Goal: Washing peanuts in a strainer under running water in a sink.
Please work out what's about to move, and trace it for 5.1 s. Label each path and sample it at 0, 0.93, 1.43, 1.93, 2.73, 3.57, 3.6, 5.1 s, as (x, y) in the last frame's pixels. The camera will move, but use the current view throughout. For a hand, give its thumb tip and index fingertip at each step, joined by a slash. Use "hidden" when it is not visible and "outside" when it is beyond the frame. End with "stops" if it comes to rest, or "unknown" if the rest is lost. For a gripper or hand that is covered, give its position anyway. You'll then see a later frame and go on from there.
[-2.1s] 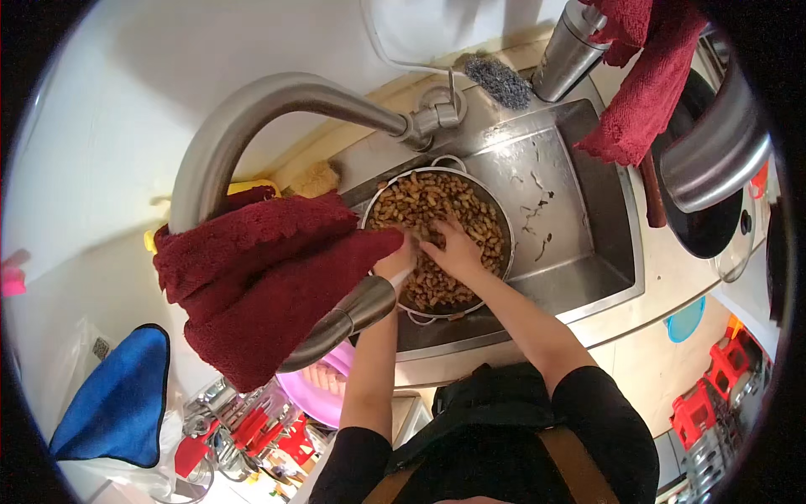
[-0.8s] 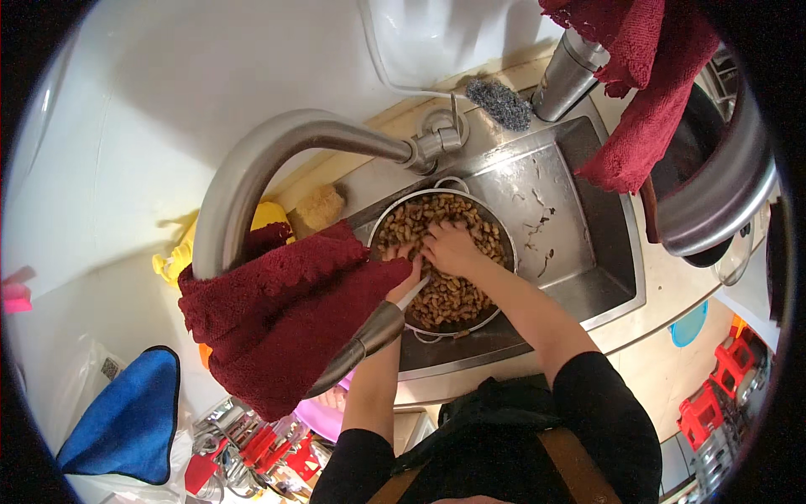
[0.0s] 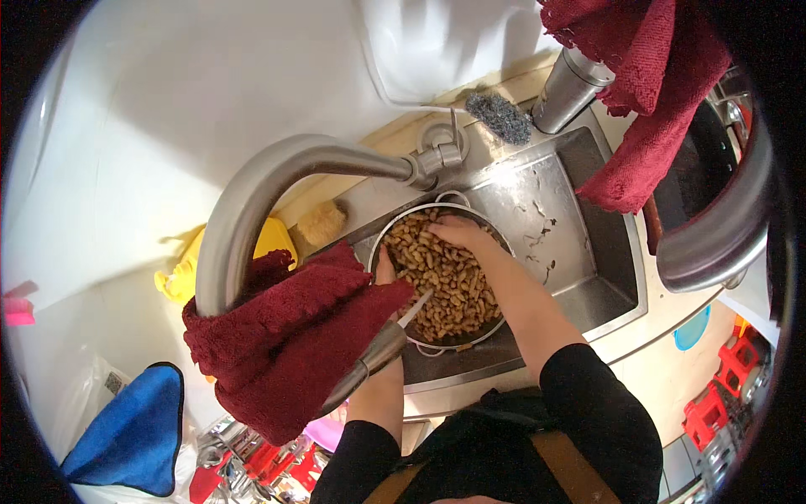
peanuts in shells: (435, 267) (435, 269) (447, 263) (427, 274) (439, 271) (430, 283) (429, 284) (435, 273)
left hand: (382, 243)/(389, 249) (380, 284)/(390, 266) (395, 274)/(408, 262) (376, 294)/(388, 276) (395, 302)/(407, 299) (392, 296)/(412, 281) (391, 294)/(410, 279) (401, 297)/(401, 298)
right hand: (429, 229)/(436, 231) (389, 301)/(388, 280) (409, 275)/(407, 254) (387, 299)/(382, 280) (479, 261)/(492, 258) (434, 271)/(430, 269) (429, 276)/(428, 271) (479, 254)/(481, 246)

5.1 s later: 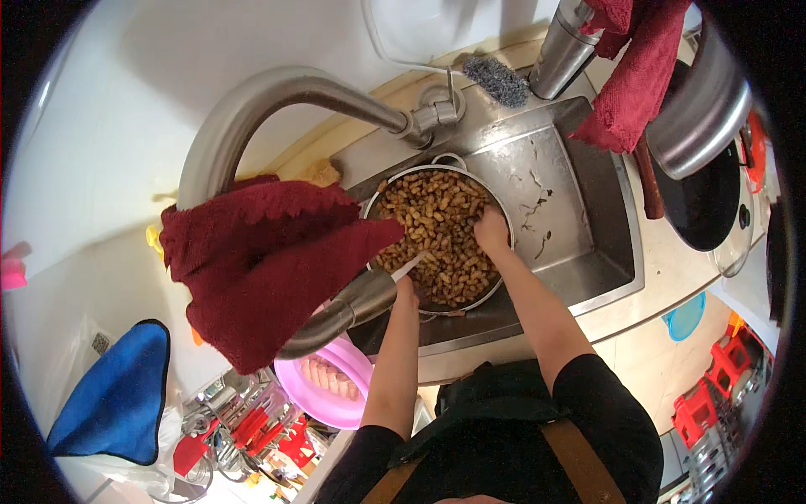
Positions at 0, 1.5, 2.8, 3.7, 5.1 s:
peanuts in shells: (437, 238) (421, 245) (443, 229) (447, 225) (431, 238)
left hand: (401, 260)/(401, 261) (374, 259)/(386, 242) unknown
right hand: (482, 222)/(484, 215) (405, 235)/(398, 236) (398, 258)/(395, 234) (406, 249)/(408, 226) (424, 214)/(414, 218)

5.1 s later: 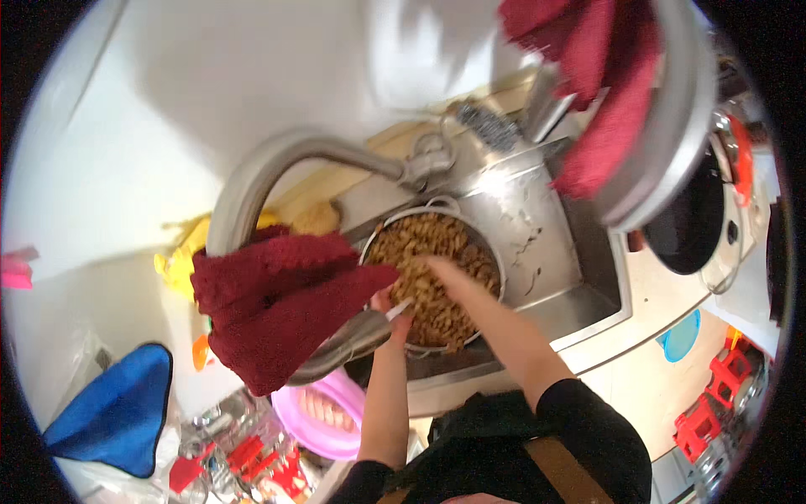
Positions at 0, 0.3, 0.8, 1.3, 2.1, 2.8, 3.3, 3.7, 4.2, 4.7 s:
peanuts in shells: (426, 280) (430, 270) (437, 274) (434, 271) (437, 269) (434, 281) (433, 281) (441, 276) (429, 283) (404, 293)
right hand: (419, 258)/(411, 261) (379, 293)/(378, 282) (388, 305)/(389, 287) (392, 294)/(392, 273) (403, 283)/(403, 265) (451, 263)/(449, 255) (446, 259)/(448, 256) (468, 256)/(466, 253) (451, 241)/(453, 227) (409, 261)/(407, 262)

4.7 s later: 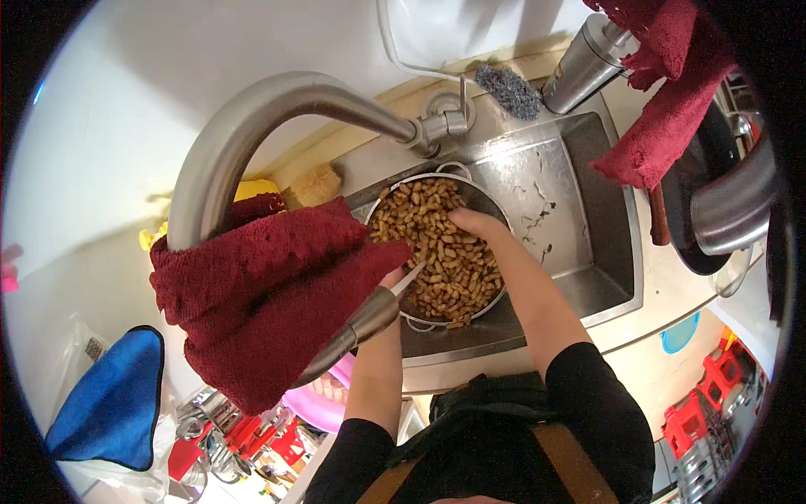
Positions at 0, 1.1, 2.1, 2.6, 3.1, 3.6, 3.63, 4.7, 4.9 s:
peanuts in shells: (436, 249) (461, 242) (472, 234) (474, 238) (474, 238) (475, 240) (469, 240) (467, 241) (463, 244)
left hand: (396, 253)/(402, 247) (417, 238)/(423, 231) (500, 264)/(497, 262) (547, 271)/(544, 267) (489, 274)/(489, 265) (422, 246)/(420, 242) (407, 248)/(407, 244) (422, 245)/(441, 238) (409, 253)/(432, 243)
right hand: (446, 217)/(443, 219) (450, 232)/(438, 229) (546, 257)/(542, 239) (562, 274)/(562, 266) (588, 239)/(589, 233) (517, 231)/(519, 227) (504, 230)/(507, 227) (483, 213)/(467, 217) (474, 221)/(454, 223)

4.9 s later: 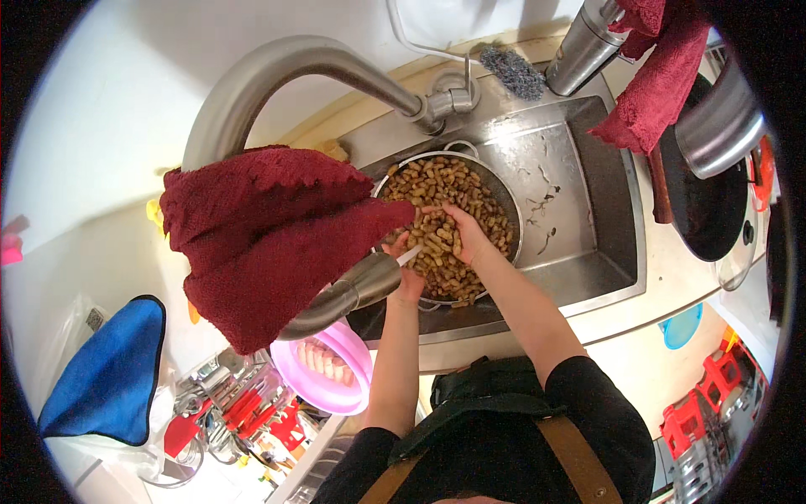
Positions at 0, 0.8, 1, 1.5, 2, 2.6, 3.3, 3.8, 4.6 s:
left hand: (383, 245)/(406, 233) (413, 235)/(413, 224) (409, 243)/(400, 231) (423, 256)/(415, 239) (433, 256)/(431, 242) (464, 250)/(468, 232) (440, 246)/(441, 236) (423, 236)/(421, 224) (414, 200)/(406, 181)
right hand: (446, 205)/(426, 209) (481, 192)/(464, 199) (484, 201)/(489, 202) (473, 272)/(470, 260) (476, 257)/(474, 252) (468, 248)/(465, 246) (494, 246)/(490, 243) (557, 225)/(558, 211) (426, 196)/(418, 179)

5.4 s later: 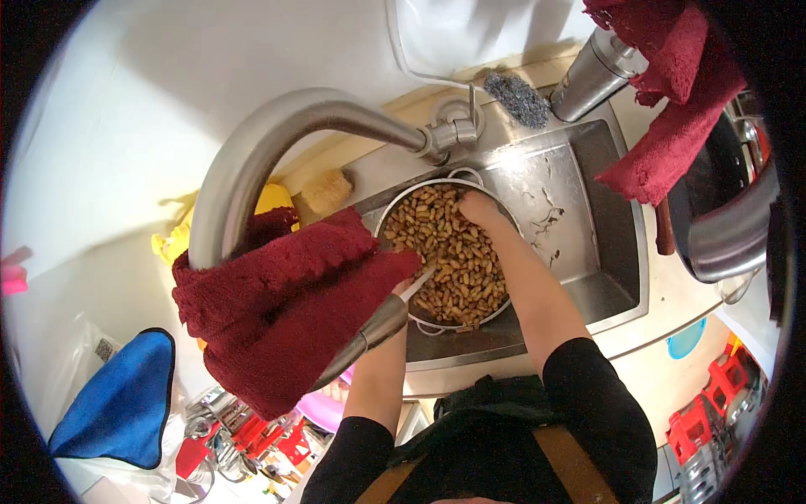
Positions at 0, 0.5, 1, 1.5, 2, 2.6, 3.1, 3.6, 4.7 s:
peanuts in shells: (447, 255) (435, 258) (434, 251) (441, 249) (434, 249) (438, 249) (442, 247) (435, 257) (421, 260)
left hand: (425, 247)/(416, 231) (395, 247)/(415, 253) (373, 261)/(382, 248) (394, 261)/(410, 254) (381, 260)/(392, 246) (384, 256)/(398, 242) (392, 264)/(404, 254) (398, 253)/(393, 254) (368, 266)/(384, 253)
right hand: (460, 206)/(463, 205) (417, 224)/(416, 235) (399, 259)/(396, 254) (401, 271)/(401, 256) (397, 284)/(393, 267) (398, 278)/(395, 261) (404, 278)/(402, 265) (434, 249)/(443, 239) (421, 223)/(409, 235)

